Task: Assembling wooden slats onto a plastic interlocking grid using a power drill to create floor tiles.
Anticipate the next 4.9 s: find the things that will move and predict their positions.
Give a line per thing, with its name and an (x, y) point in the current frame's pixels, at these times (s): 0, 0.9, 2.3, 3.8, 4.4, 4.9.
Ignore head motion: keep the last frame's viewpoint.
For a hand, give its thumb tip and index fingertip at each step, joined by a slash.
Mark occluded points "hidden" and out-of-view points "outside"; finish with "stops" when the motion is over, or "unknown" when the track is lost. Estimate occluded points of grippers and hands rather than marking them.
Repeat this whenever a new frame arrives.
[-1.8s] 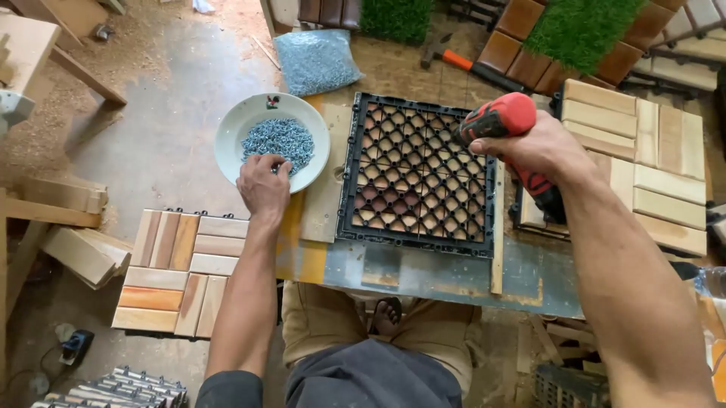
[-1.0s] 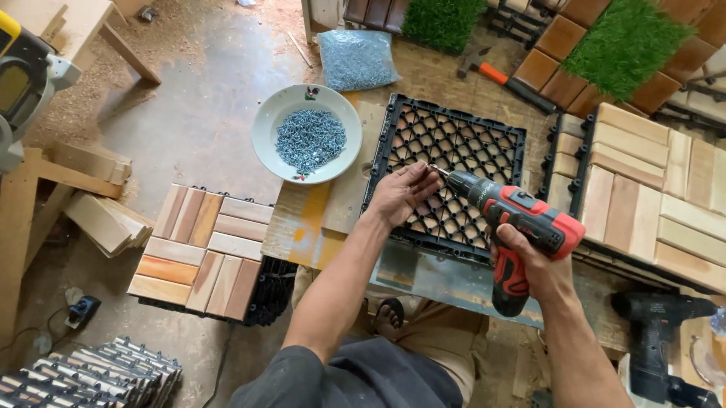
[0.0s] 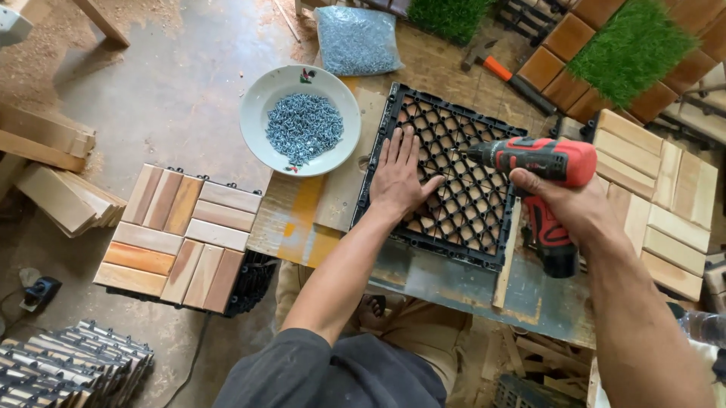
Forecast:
red and black cordless drill: (544, 170) (504, 124) (496, 241) (488, 124) (474, 115) (580, 203)
small silver screw: hidden hidden (407, 176) (412, 137) hidden hidden
left hand: (444, 179)/(416, 134) (442, 176)/(417, 133) (366, 138)/(359, 131) (437, 179)/(398, 129) (436, 178)/(397, 129) (430, 180)/(402, 137)
right hand: (515, 173)/(525, 174) (471, 152)/(468, 132) (464, 238)/(466, 241) (461, 140)/(461, 125) (451, 148)/(449, 131) (528, 206)/(572, 157)

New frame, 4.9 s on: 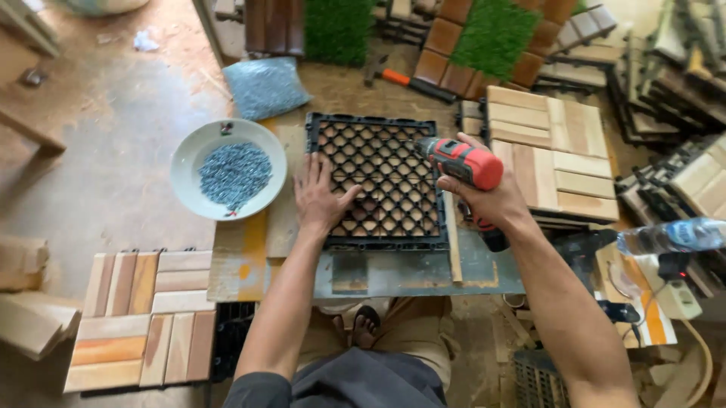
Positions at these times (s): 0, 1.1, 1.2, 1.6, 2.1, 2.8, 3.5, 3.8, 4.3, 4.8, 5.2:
red and black cordless drill: (470, 169) (550, 172) stops
wooden floor tile with black grid backing and one dark red slat: (375, 180) (375, 180) (375, 180) (376, 179) (380, 175) (380, 175) (393, 156) (418, 111) (402, 71) stops
left hand: (362, 189)/(327, 160) (379, 215)/(348, 172) (376, 258)/(363, 191) (352, 251)/(360, 197) (350, 244)/(365, 187) (338, 234)/(355, 187) (348, 202)/(363, 179) (358, 118)/(346, 57) (342, 53)/(320, 39) (333, 57)/(313, 33) (331, 65)/(310, 43)
right hand: (436, 185)/(456, 134) (423, 241)/(424, 204) (415, 254)/(413, 205) (434, 251)/(411, 206) (446, 242)/(416, 198) (412, 260)/(399, 247) (392, 244)/(388, 229) (480, 136)/(530, 99) (489, 51)/(502, 34) (485, 41)/(492, 27) (484, 50)/(497, 31)

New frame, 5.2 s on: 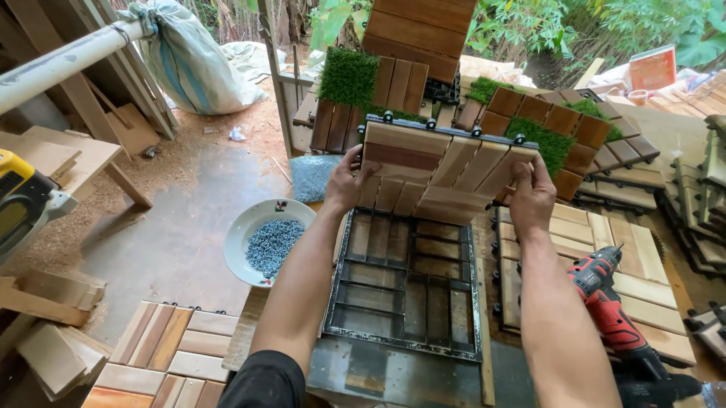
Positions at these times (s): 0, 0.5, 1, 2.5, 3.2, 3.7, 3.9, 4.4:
red and black cordless drill: (599, 287) (599, 287) (599, 287) (599, 287) (599, 287) (599, 287) (599, 287) (588, 275)
wooden floor tile with black grid backing and one dark red slat: (440, 170) (440, 184) (441, 187) (413, 272) (414, 270) (419, 270) (427, 271) (463, 271)
left hand: (377, 163)/(363, 146) (376, 190)/(355, 170) (371, 200)/(355, 185) (333, 276)/(338, 265) (326, 276)/(333, 270) (332, 274)/(341, 274) (343, 291)/(340, 265) (382, 308)/(376, 272)
right hand: (516, 162)/(529, 147) (471, 201)/(497, 179) (491, 213)/(507, 201) (486, 306)/(489, 281) (500, 309)/(507, 275) (510, 313)/(513, 276) (515, 320)/(517, 282) (597, 301)/(610, 280)

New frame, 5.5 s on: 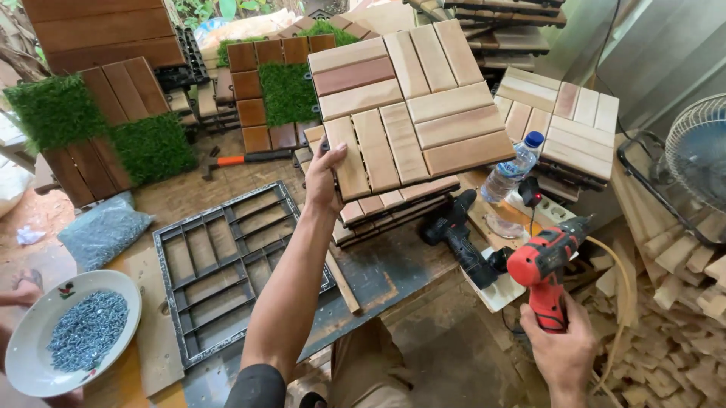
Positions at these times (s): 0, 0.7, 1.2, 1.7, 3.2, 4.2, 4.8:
red and black cordless drill: (546, 263) (458, 244) (421, 263) (381, 260) stops
wooden floor tile with black grid backing and one dark red slat: (406, 109) (392, 155) (400, 147) stops
reddish-brown wooden slat: hidden hidden hidden hidden outside (211, 326) (213, 323)
left hand: (342, 147)/(328, 135) (383, 218)/(346, 169) (360, 220)/(345, 184) (314, 255)/(304, 229) outside (203, 343)/(181, 325) (240, 351)/(188, 325)
right hand: (528, 309)/(550, 296) (452, 290)/(469, 269) (431, 311)/(441, 283) (383, 296)/(405, 260) outside (239, 331)/(227, 316) (232, 360)/(227, 311)

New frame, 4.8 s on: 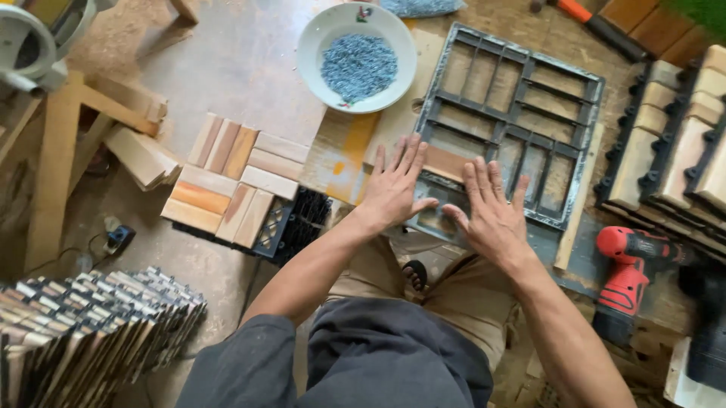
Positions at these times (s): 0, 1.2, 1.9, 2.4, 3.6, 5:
light tan wooden slat: (253, 218) (314, 198) (466, 145) (442, 142) stops
tan wooden slat with brown streak: (234, 212) (234, 212) (234, 212) (234, 212) (413, 125) (450, 118)
left hand: (438, 204)/(424, 145) (301, 205)/(312, 182) (459, 165)/(459, 134) (286, 195)/(281, 181) (397, 137)/(392, 115) (255, 191)/(234, 184)
right hand: (441, 209)/(466, 166) (360, 233)/(352, 205) (469, 166)/(481, 140) (329, 200)/(314, 177) (427, 149)/(427, 123) (358, 198)/(355, 159)

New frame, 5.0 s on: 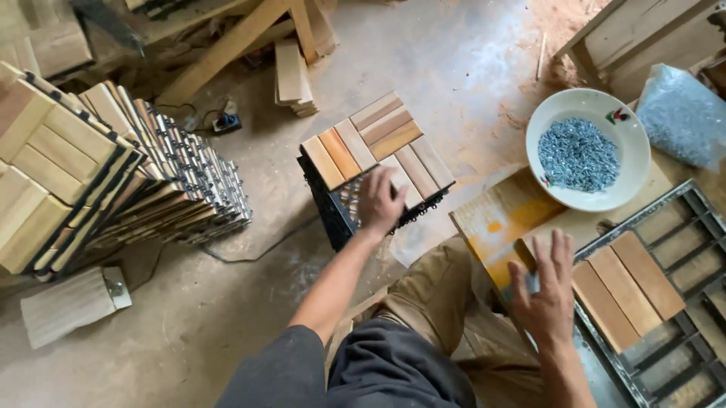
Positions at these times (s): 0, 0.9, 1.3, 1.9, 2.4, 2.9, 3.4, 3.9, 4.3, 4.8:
golden yellow wooden slat: (322, 163) (398, 186) (598, 280) (662, 315) (667, 310) (675, 329) (648, 338) stops
orange and reddish-brown wooden slat: (339, 153) (339, 153) (339, 153) (339, 153) (339, 153) (339, 153) (335, 143) (373, 169) (589, 291) (690, 364)
left hand: (406, 186)/(396, 169) (370, 171)/(372, 175) (615, 264)/(617, 233) (678, 320)/(691, 293) (655, 306)/(679, 287) (406, 190)/(408, 179) (354, 174)/(344, 151) (352, 150)/(352, 157) (585, 276)/(589, 238) (691, 349)/(700, 327)
right hand: (513, 268)/(536, 234) (417, 235)/(437, 201) (593, 307)/(631, 294) (611, 322)/(668, 325) (599, 322)/(656, 315) (572, 303)/(629, 288) (373, 233)/(367, 204) (397, 237)/(418, 201) (556, 322)/(595, 311) (643, 363)/(682, 372)

